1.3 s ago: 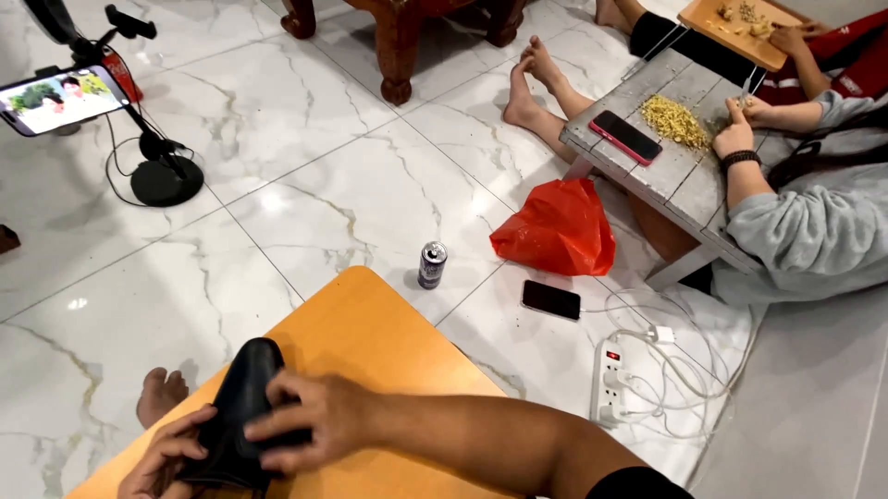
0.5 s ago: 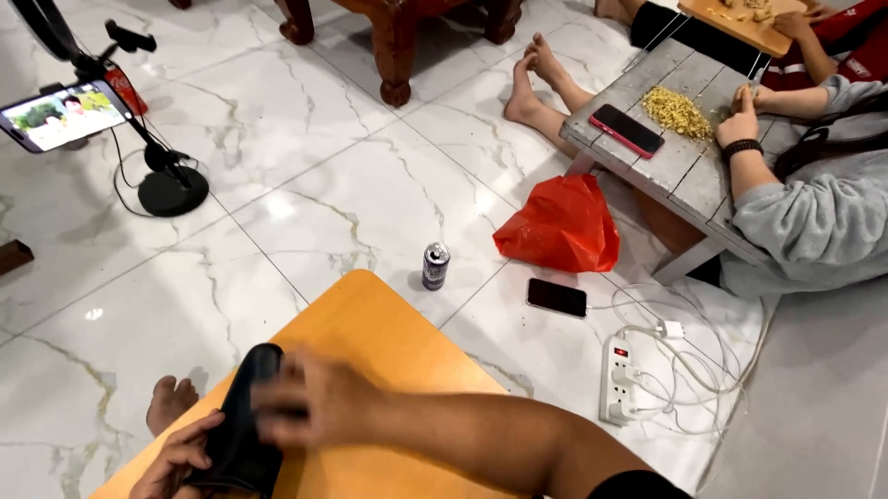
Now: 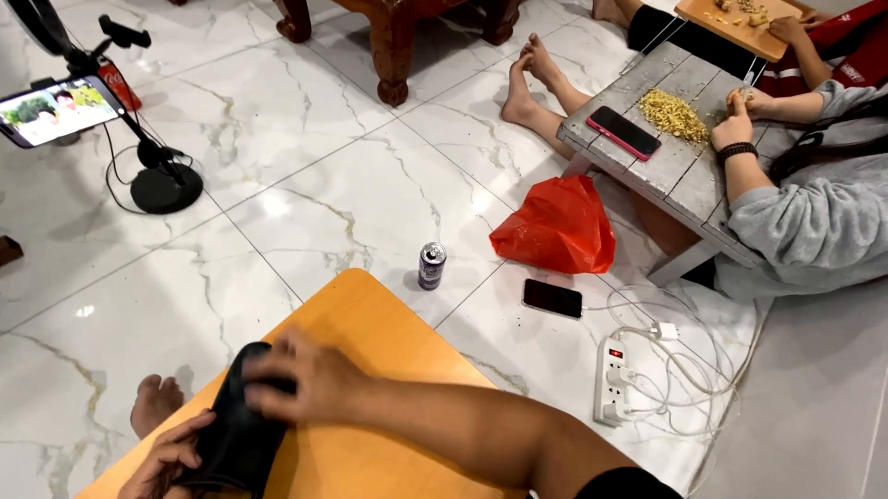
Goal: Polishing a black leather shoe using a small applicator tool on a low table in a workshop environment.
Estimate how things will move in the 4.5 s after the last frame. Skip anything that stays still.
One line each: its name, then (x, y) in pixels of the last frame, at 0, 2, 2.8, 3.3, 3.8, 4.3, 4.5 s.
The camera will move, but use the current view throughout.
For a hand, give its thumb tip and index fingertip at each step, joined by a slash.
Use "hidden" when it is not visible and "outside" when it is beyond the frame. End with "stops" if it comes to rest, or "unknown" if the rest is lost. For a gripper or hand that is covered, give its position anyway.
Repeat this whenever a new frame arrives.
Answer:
black leather shoe: (239, 435) (239, 432) (238, 430) (228, 487) (240, 459) (237, 444) (237, 448)
small black polish applicator: (269, 381) (273, 360) (271, 430) (268, 399) (271, 367) (262, 442) (263, 402)
left hand: (187, 479)/(198, 473) (181, 472)/(197, 463) (198, 476)/(206, 467) (199, 490)/(206, 464) (201, 496)/(214, 464) (206, 483)/(216, 457) (200, 486)/(221, 451)
right hand: (258, 404)/(249, 374) (266, 383)/(257, 354) (261, 453)/(244, 425) (257, 412)/(244, 387) (256, 398)/(250, 370) (258, 454)/(239, 421) (252, 432)/(240, 395)

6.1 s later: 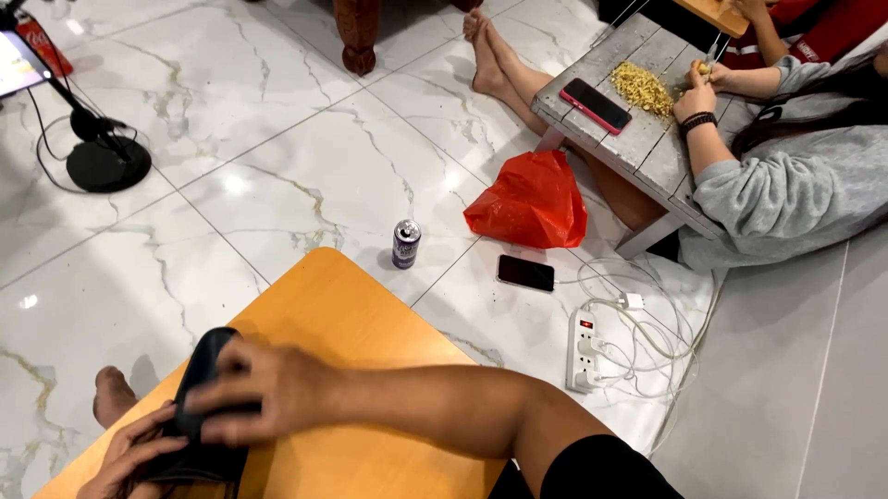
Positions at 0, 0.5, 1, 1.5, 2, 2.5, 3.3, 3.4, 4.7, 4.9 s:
small black polish applicator: (222, 408) (221, 427) (215, 435) (223, 406) (210, 453) (224, 392) (209, 455) (217, 432) (216, 416) (209, 457)
right hand: (215, 436)/(195, 403) (222, 459)/(195, 431) (214, 455)/(188, 424) (220, 439)/(194, 411) (213, 468)/(186, 436) (216, 429)/(193, 399) (213, 468)/(184, 437) (217, 461)/(188, 433) (212, 446)/(188, 414) (212, 469)/(183, 437)

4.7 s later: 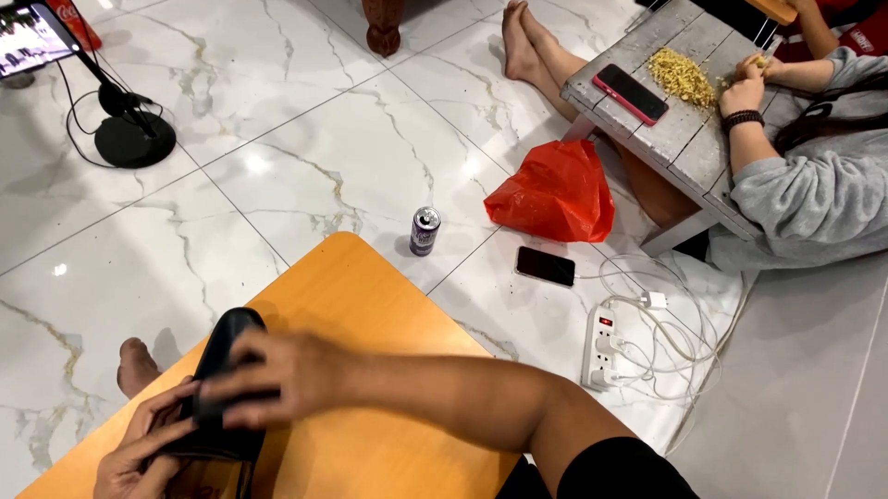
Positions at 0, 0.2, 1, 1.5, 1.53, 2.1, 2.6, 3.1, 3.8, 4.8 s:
black leather shoe: (222, 421) (222, 412) (220, 420) (220, 414) (221, 415) (220, 417) (219, 418) (220, 419) (219, 423) (223, 364)
small black polish applicator: (236, 396) (228, 436) (242, 376) (250, 328) (251, 338) (248, 338) (248, 380) (252, 340) (247, 369) (258, 341)
left hand: (185, 443)/(206, 428) (185, 441)/(203, 435) (186, 448)/(190, 447) (177, 446)/(181, 446) (175, 444)/(181, 446) (178, 456)/(184, 443) (182, 459)/(191, 435) (177, 466)/(189, 438) (172, 468)/(188, 435) (142, 366)/(148, 353)
right hand: (231, 426)/(208, 393) (231, 448)/(203, 416) (238, 387)/(219, 354) (242, 355)/(228, 325) (240, 368)/(225, 339) (240, 369)/(224, 337) (244, 398)/(221, 368) (240, 364)/(225, 333) (237, 388)/(219, 355) (251, 363)/(232, 332)

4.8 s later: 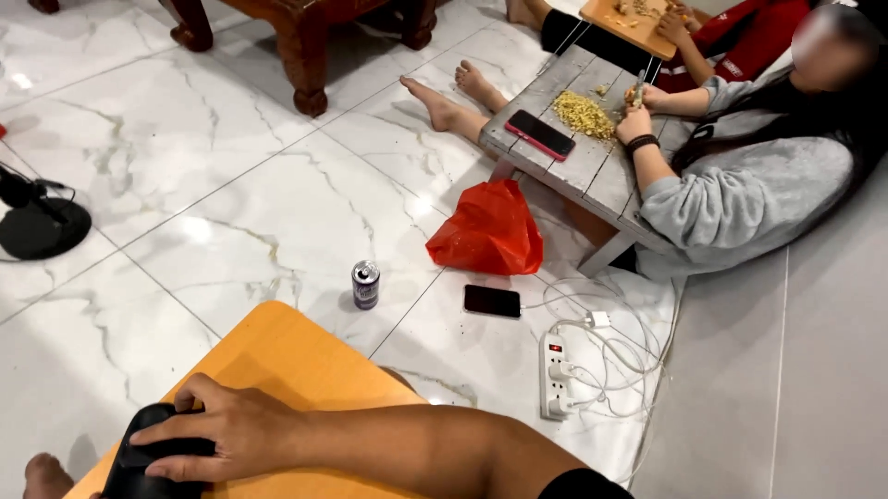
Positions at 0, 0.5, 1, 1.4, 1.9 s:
black leather shoe: (150, 469) (151, 482) (151, 494) outside outside
small black polish applicator: (172, 446) (170, 437) (162, 480) outside outside
right hand: (163, 473)/(140, 442) (159, 464)/(139, 435) outside/(127, 479) outside outside

